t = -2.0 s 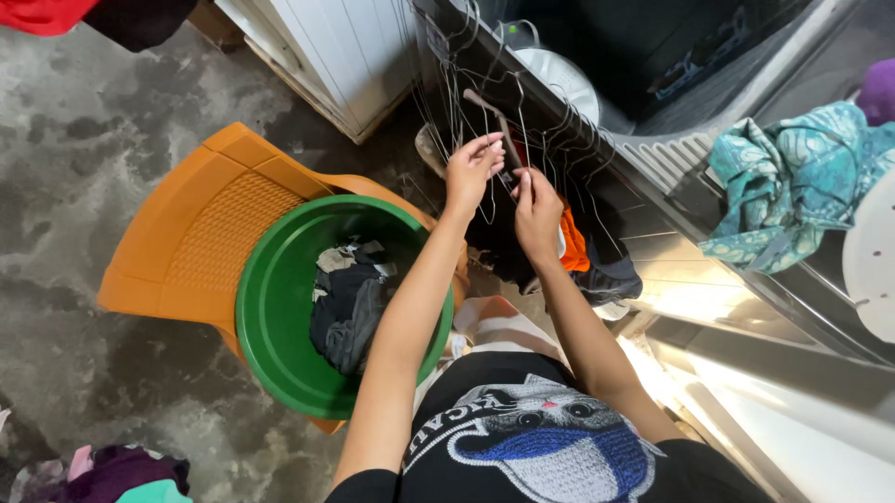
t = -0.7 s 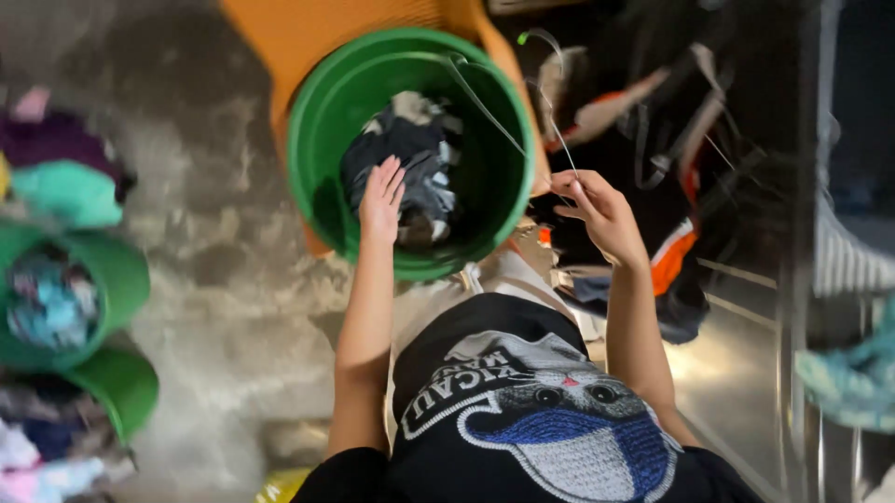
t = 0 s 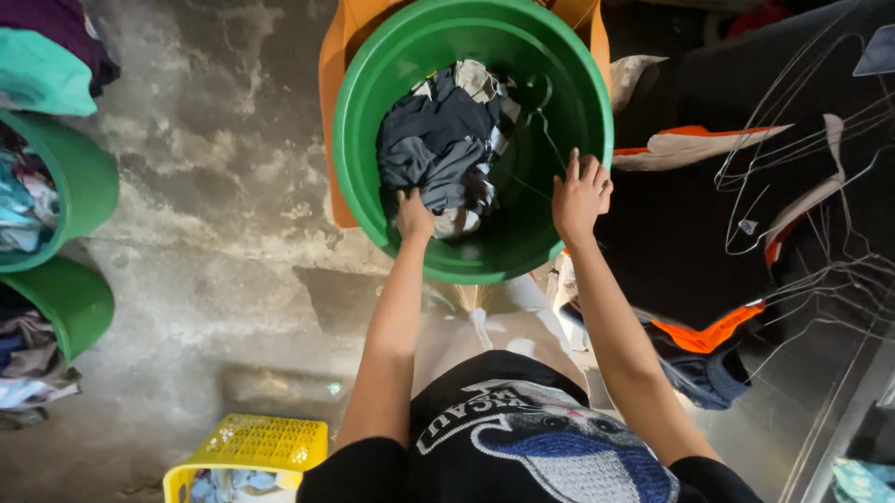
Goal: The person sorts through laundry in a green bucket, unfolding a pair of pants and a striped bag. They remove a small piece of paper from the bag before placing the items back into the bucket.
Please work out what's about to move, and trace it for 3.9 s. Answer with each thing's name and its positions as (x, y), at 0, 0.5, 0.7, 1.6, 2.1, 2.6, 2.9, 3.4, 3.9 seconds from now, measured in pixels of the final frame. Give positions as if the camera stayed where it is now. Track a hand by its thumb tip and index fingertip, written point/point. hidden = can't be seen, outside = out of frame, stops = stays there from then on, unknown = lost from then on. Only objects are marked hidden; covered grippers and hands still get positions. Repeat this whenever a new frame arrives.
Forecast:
wire hanger with green tip: (540, 161) (573, 171) stops
dark grey pants: (434, 170) (479, 183) (499, 188) (473, 210) (472, 190) (546, 215) (527, 192) (482, 223) (500, 246)
left hand: (426, 207)/(416, 182) (462, 217)/(452, 177) (458, 220)/(446, 155) (450, 158)/(458, 134) (339, 184)/(334, 152) (485, 218)/(471, 139) (436, 181)/(439, 137) (463, 220)/(458, 195) (496, 302)/(468, 254)
right hand: (559, 181)/(577, 154) (505, 191)/(491, 165) (533, 204)/(517, 178) (496, 236)/(499, 175) (581, 151)/(567, 130) (666, 202)/(640, 209) (664, 149)/(643, 129) (513, 215)/(507, 201) (536, 277)/(540, 258)

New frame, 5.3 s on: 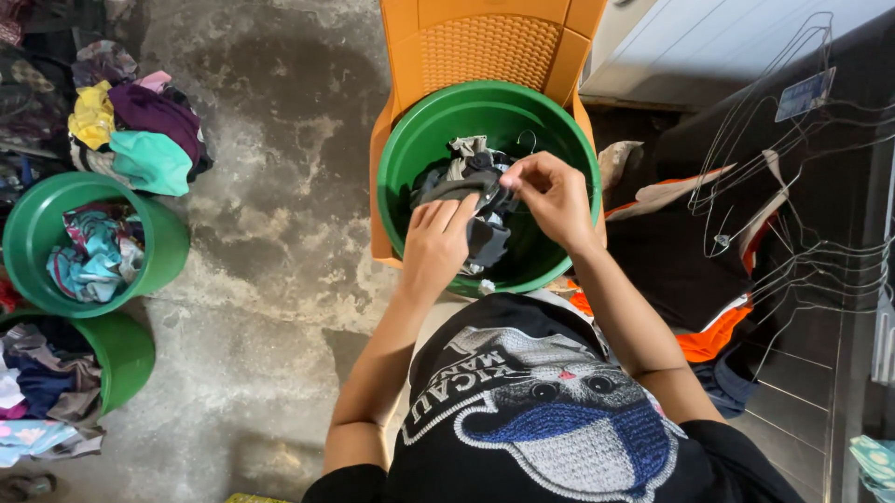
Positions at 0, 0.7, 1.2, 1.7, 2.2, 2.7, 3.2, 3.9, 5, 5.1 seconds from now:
dark grey pants: (473, 203) (477, 224) (439, 183) (483, 174) (465, 185) (456, 186) (457, 190) (457, 176) stops
left hand: (469, 214)/(474, 195) (478, 187)/(477, 150) (343, 114)/(345, 102) (496, 194)/(486, 161) (440, 156)/(406, 150) (450, 160)/(448, 127) (452, 183)/(445, 137) (460, 155)/(454, 122) (447, 139)/(447, 114) (438, 124)/(438, 95)
right hand: (507, 178)/(510, 175) (467, 203)/(473, 177) (549, 154)/(539, 169) (513, 180)/(504, 110) (544, 172)/(543, 159) (474, 196)/(481, 179) (505, 181)/(513, 157) (479, 191)/(489, 167) (475, 201)/(476, 167) (482, 192)/(489, 167)

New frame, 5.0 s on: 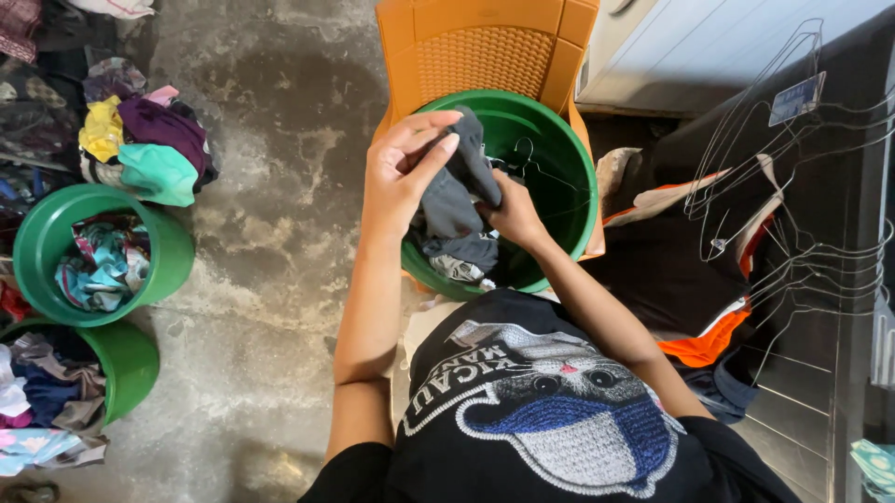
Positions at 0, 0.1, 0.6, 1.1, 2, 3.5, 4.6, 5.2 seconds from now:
dark grey pants: (456, 182) (454, 180) (479, 176) (467, 209) (472, 217) (491, 204) (481, 146) (477, 132)
left hand: (451, 144)/(450, 120) (442, 130)/(442, 102) (483, 217)/(454, 188) (471, 215)/(473, 202) (435, 208)/(452, 204) (489, 204)/(505, 184) (357, 91)/(356, 53) (337, 77)/(350, 50)
right hand: (478, 207)/(479, 174) (485, 198)/(492, 174) (514, 157)/(513, 136) (528, 180)/(539, 155) (502, 196)/(510, 185) (532, 225)/(561, 132) (598, 107)/(626, 103) (634, 73)/(646, 54)

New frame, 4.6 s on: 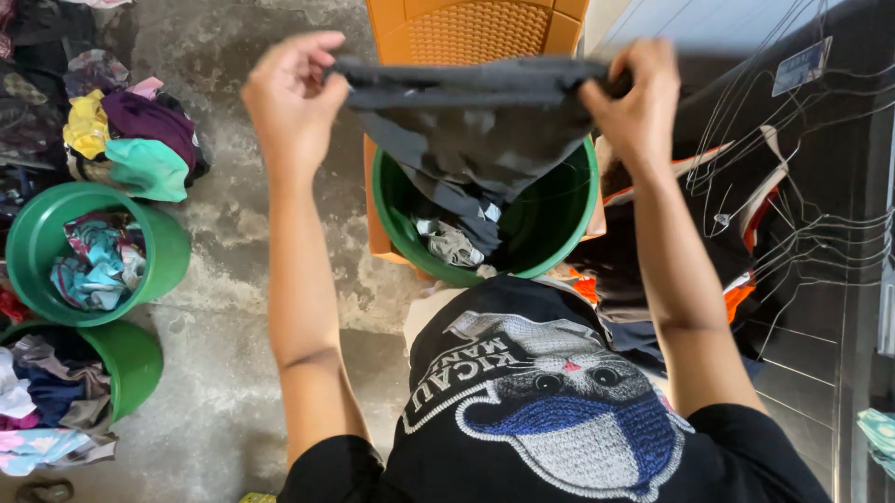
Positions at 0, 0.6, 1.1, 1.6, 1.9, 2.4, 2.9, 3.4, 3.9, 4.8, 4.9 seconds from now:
wire hanger with green tip: (533, 140) (533, 140) (533, 140) (513, 133) (520, 149) (560, 133) (537, 224) (499, 240) (505, 232) (431, 162) (424, 169)
dark grey pants: (473, 129) (467, 114) (455, 182) (444, 171) (445, 167) (456, 161) (430, 195) (429, 218) (435, 227) (419, 212) (417, 216)
left hand: (340, 75)/(336, 35) (315, 61)/(328, 32) (402, 209)/(403, 206) (435, 198)/(435, 202) (441, 191)/(437, 190) (425, 146)/(425, 140) (402, 161)/(393, 152) (400, 171)/(392, 161) (421, 190)/(410, 178) (317, 202)/(324, 187) (300, 216)/(307, 199)
right hand: (594, 82)/(623, 76) (631, 44)/(643, 23) (525, 208)/(523, 199) (517, 164)/(527, 133) (528, 167)/(522, 163) (602, 158)/(602, 157) (568, 191)/(556, 188) (551, 195)/(532, 218) (583, 178)/(552, 196) (505, 221)/(505, 204) (530, 214)/(528, 198)

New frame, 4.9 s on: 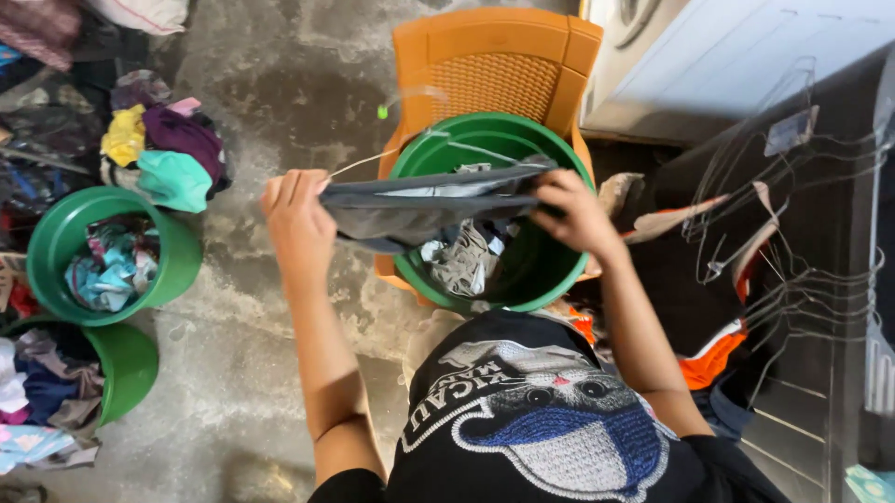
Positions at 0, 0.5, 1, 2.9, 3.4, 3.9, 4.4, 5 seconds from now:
wire hanger with green tip: (441, 151) (461, 163) (470, 100) outside (859, 450) (839, 307) (859, 243) (802, 238)
dark grey pants: (427, 207) (450, 199) (466, 160) (768, 453) (688, 441) (682, 322) (705, 271) (693, 253)
left hand: (314, 196)/(323, 179) (351, 190)/(363, 177) (399, 164)/(336, 98) (645, 346)/(669, 341) (567, 349)/(575, 332) (625, 270)/(648, 256) (658, 216)/(674, 203) (634, 220)/(665, 205)
right hand: (535, 216)/(534, 199) (549, 183)/(555, 153) (585, 120)/(578, 115) outside outside (776, 374)/(771, 360) (809, 297)/(802, 285) (774, 280)/(785, 274)

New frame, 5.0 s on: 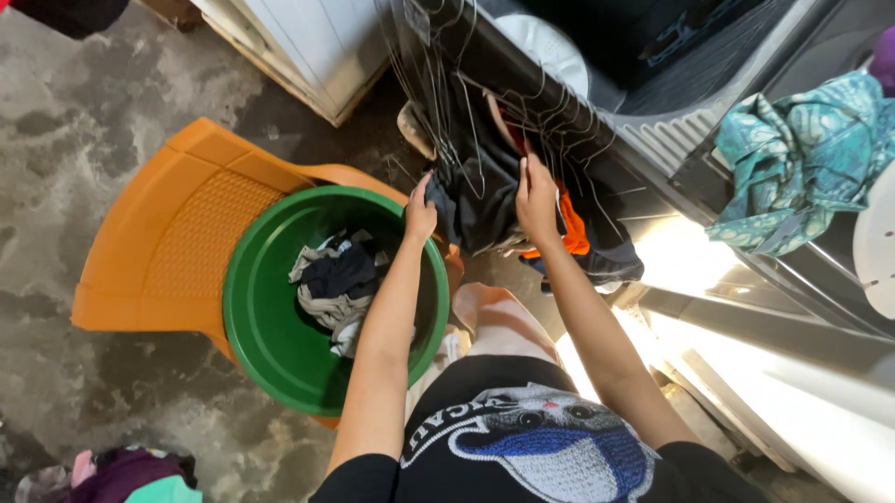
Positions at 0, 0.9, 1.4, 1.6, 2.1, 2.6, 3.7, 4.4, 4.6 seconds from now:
beige shorts: (337, 310) (337, 310) (337, 310) (328, 317) (360, 337) (344, 301) (285, 338) (278, 345) (284, 341)
left hand: (427, 200)/(429, 169) (388, 257)/(392, 242) (340, 364)/(336, 354) (330, 362)/(327, 353) (331, 348)/(329, 344) (261, 363)/(253, 353) (164, 446)/(155, 457) (188, 398)/(180, 388) (178, 414)/(182, 400)
right hand: (524, 161)/(527, 144) (483, 213)/(478, 195) (384, 301)/(373, 287) (359, 317)/(358, 296) (363, 337)/(351, 333) (364, 270)/(349, 261) (292, 273)/(272, 258) (312, 330)/(281, 315) (319, 309)/(318, 307)

